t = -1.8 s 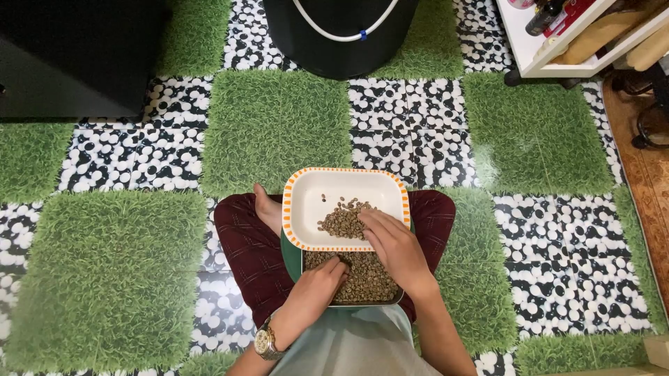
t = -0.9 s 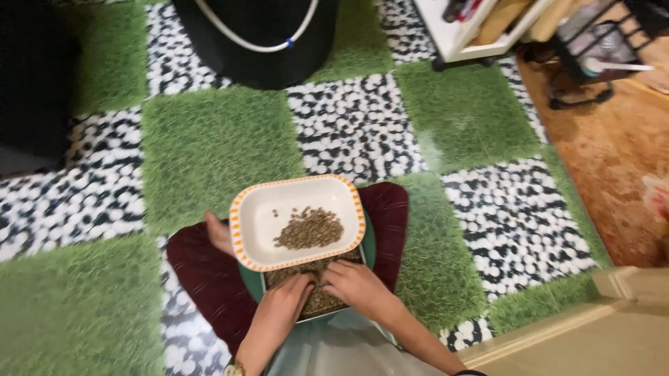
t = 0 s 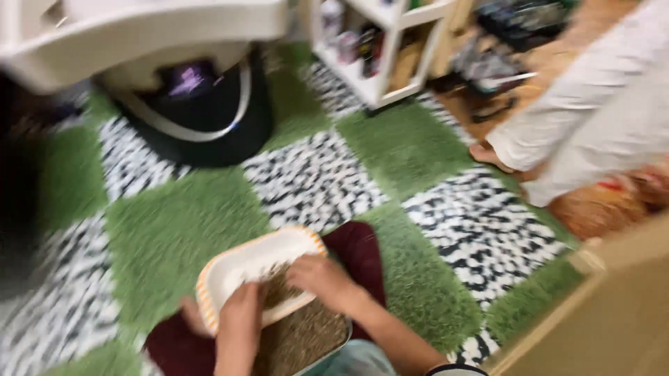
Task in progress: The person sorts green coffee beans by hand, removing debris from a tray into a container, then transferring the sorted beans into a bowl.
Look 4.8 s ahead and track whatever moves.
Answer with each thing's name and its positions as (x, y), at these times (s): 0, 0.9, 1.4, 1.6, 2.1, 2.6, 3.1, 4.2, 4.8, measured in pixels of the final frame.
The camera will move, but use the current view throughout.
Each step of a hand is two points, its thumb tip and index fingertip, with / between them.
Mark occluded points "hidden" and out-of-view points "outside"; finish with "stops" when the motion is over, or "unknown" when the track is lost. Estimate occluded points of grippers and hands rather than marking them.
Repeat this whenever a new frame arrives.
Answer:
green coffee beans: (301, 336) (294, 353) (308, 349) (314, 332) (310, 334) (285, 354) (289, 351) (289, 358) (292, 353)
left hand: (264, 299)/(264, 290) (286, 371)/(273, 364) outside/(280, 368) outside/(285, 361) outside/(280, 370) (274, 369)/(275, 363) (281, 366)/(280, 363) (263, 324)/(261, 308) (278, 364)/(278, 354)
right hand: (294, 283)/(293, 280) (310, 352)/(305, 332) (329, 343)/(325, 337) (342, 330)/(343, 328) (338, 332)/(331, 326) (295, 352)/(293, 347) (301, 353)/(301, 347) (301, 353)/(299, 339) (300, 353)/(301, 345)

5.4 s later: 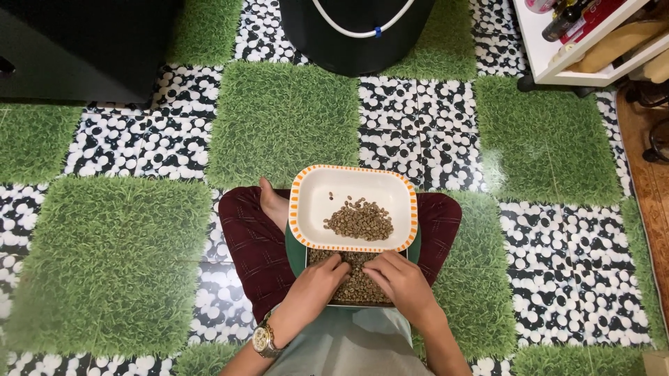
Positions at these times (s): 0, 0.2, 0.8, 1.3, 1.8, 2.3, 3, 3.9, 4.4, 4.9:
left hand: (344, 279)/(340, 276) (346, 280)/(340, 276) (346, 280)/(335, 278) (342, 272)/(342, 268) (345, 276)/(342, 274) (345, 279)/(343, 276) (348, 240)/(341, 239) (338, 275)/(341, 267) (346, 276)/(341, 273) (347, 278)/(341, 274)
right hand: (367, 273)/(369, 269) (370, 266)/(374, 264) (373, 280)/(372, 268) (363, 278)/(365, 268) (357, 278)/(361, 270) (362, 277)/(363, 273) (375, 262)/(382, 265) (363, 276)/(366, 267) (360, 278)/(362, 269) (360, 277)/(363, 273)

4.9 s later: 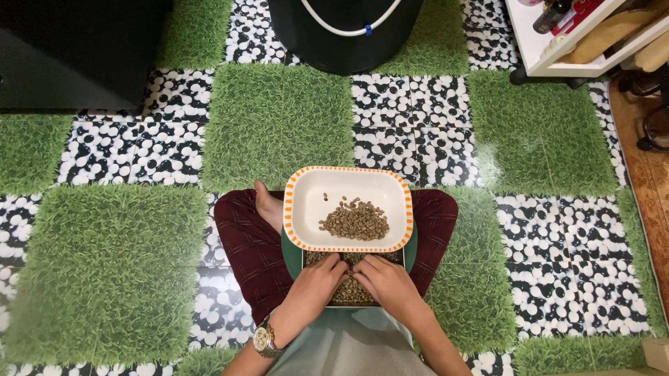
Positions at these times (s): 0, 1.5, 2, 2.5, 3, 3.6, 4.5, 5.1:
left hand: (344, 278)/(339, 274) (352, 286)/(347, 283) (350, 247)/(345, 243) (351, 261)/(344, 257) (346, 272)/(342, 258) (346, 267)/(342, 262) (351, 272)/(344, 270) (348, 233)/(340, 231)
right hand: (357, 276)/(360, 272) (364, 282)/(369, 279) (364, 245)/(372, 244) (365, 266)/(367, 261) (359, 270)/(361, 248) (356, 268)/(361, 261) (358, 269)/(363, 269) (362, 235)/(369, 235)

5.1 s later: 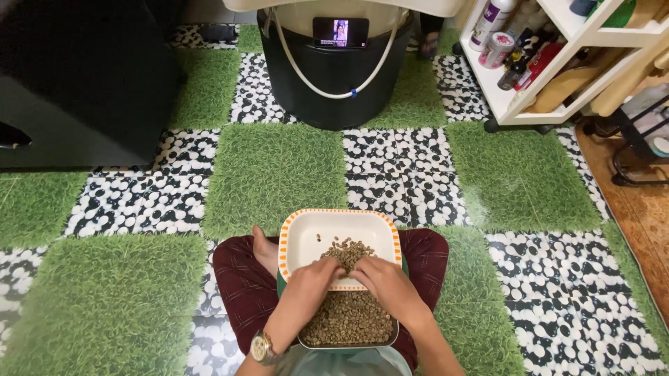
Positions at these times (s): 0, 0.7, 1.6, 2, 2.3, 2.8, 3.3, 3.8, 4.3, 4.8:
left hand: (341, 274)/(334, 272) (340, 278)/(339, 270) (337, 315)/(330, 300) (334, 317)/(332, 313) stops
right hand: (354, 276)/(361, 275) (349, 273)/(352, 269) (354, 284)/(355, 277) (352, 324)/(358, 299) (347, 319)/(354, 312) (348, 319)/(352, 316) (352, 317)/(350, 313) (351, 320)/(351, 314) (349, 322)/(354, 319) (356, 322)/(347, 304)

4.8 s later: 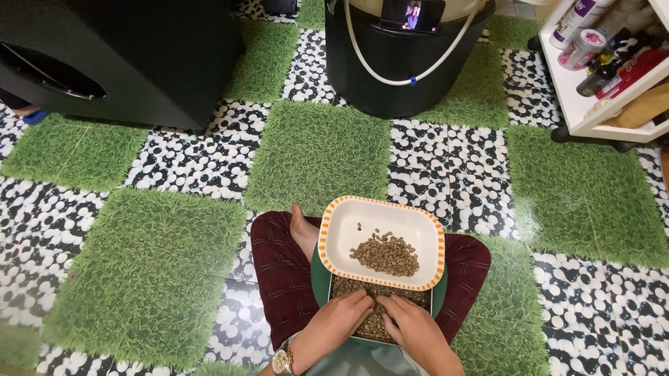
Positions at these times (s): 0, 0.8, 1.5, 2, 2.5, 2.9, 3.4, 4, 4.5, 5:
left hand: (369, 312)/(365, 311) (372, 310)/(368, 309) (374, 303)/(370, 296) (360, 307)/(365, 296) (367, 307)/(364, 303) (364, 312)/(365, 307) (370, 315)/(372, 308) (367, 271)/(368, 266) (375, 267)/(366, 263) (373, 267)/(364, 263)
right hand: (386, 319)/(380, 301) (385, 313)/(390, 312) (387, 310)/(391, 300) (379, 310)/(387, 298) (379, 309)/(383, 304) (379, 311)/(384, 309) (380, 314)/(388, 312) (399, 271)/(401, 266) (395, 270)/(401, 268) (390, 302)/(393, 295)

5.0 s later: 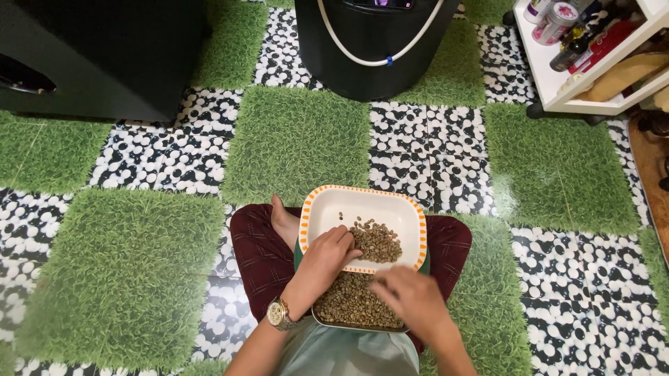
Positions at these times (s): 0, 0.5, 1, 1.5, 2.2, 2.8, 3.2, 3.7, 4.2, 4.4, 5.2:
green coffee beans: (358, 301) (363, 297) (361, 299) (361, 301) (363, 301) (362, 301) (369, 308) (365, 301) stops
left hand: (357, 252)/(348, 249) (349, 294)/(342, 268) (349, 286)/(347, 268) (355, 295)/(353, 282) (360, 301)/(352, 298) (357, 299)/(352, 297) (366, 282)/(361, 281) (359, 251)/(351, 252) (350, 299)/(346, 281) (349, 305)/(344, 270) (359, 294)/(346, 262)
right hand: (376, 286)/(379, 278) (369, 300)/(385, 275) (366, 293)/(375, 271) (367, 296)/(372, 290) (368, 302)/(372, 298) (368, 300)/(371, 297) (375, 280)/(377, 277) (380, 252)/(386, 252) (379, 313)/(385, 283) (366, 321)/(381, 282) (357, 311)/(384, 272)

